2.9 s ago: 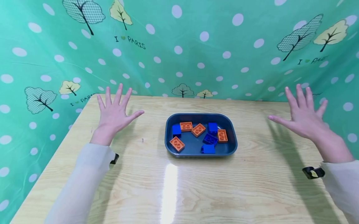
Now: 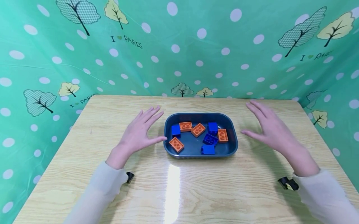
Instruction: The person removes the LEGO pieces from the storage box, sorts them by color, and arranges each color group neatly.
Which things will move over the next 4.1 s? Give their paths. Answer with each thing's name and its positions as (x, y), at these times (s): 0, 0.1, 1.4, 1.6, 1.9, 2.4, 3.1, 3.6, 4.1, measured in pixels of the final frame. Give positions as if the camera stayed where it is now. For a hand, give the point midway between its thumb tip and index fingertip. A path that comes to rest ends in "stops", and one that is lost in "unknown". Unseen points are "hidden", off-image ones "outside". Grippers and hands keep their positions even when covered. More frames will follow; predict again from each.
left hand: (162, 126) (163, 127) (165, 136) stops
right hand: (243, 118) (242, 118) (217, 121) (213, 122) (207, 124) (197, 127) (185, 136) (180, 143) (177, 146)

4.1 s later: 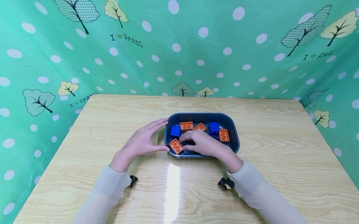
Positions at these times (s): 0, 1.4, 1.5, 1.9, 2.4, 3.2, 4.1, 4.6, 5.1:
orange LEGO brick: (176, 146) (176, 147) (176, 147) (175, 147) (175, 148) (175, 147) (177, 147) (183, 143) (195, 135)
right hand: (177, 146) (177, 145) (176, 145) (175, 146) (175, 146) (173, 145) (175, 144) (181, 141) (193, 133)

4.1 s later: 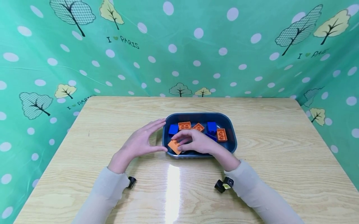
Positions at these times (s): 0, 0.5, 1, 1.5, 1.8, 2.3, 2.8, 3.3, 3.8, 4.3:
orange LEGO brick: (174, 147) (181, 143) (193, 135) (211, 125) (224, 119) (244, 115) (253, 117) (256, 122) (255, 126) (255, 128)
right hand: (173, 144) (179, 141) (190, 133) (210, 121) (225, 117) (245, 114) (256, 115) (257, 120) (255, 126) (255, 128)

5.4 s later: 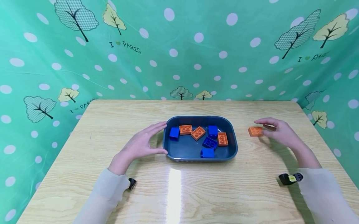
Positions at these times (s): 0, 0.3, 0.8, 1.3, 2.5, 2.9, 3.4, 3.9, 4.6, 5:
blue square LEGO brick: (174, 133) (174, 133) (174, 133) (174, 133) (174, 133) (174, 133) (174, 135) (174, 141) (173, 146) (174, 148)
right hand: (257, 127) (256, 124) (251, 121) (237, 116) (185, 127) (177, 134) (175, 133) (174, 138) (173, 144) (173, 145)

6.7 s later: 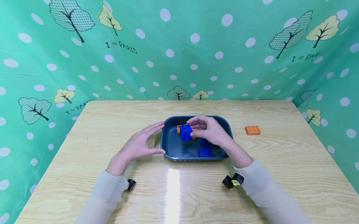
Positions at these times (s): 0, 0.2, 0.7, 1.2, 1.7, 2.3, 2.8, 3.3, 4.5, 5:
blue square LEGO brick: (186, 133) (190, 131) (197, 128) (205, 127) (218, 126) (231, 128) (242, 132) (243, 138) (242, 144) (241, 143)
right hand: (187, 129) (190, 127) (199, 125) (207, 124) (221, 123) (235, 125) (246, 130) (247, 136) (245, 142) (247, 133)

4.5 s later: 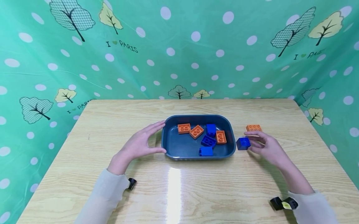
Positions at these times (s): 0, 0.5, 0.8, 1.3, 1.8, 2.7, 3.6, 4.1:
orange LEGO brick: (184, 128) (184, 128) (184, 128) (184, 128) (184, 128) (184, 128) (177, 135) (176, 136)
right hand: (246, 142) (248, 132) (243, 126) (223, 113) (194, 101) (177, 129) (172, 136) (171, 136)

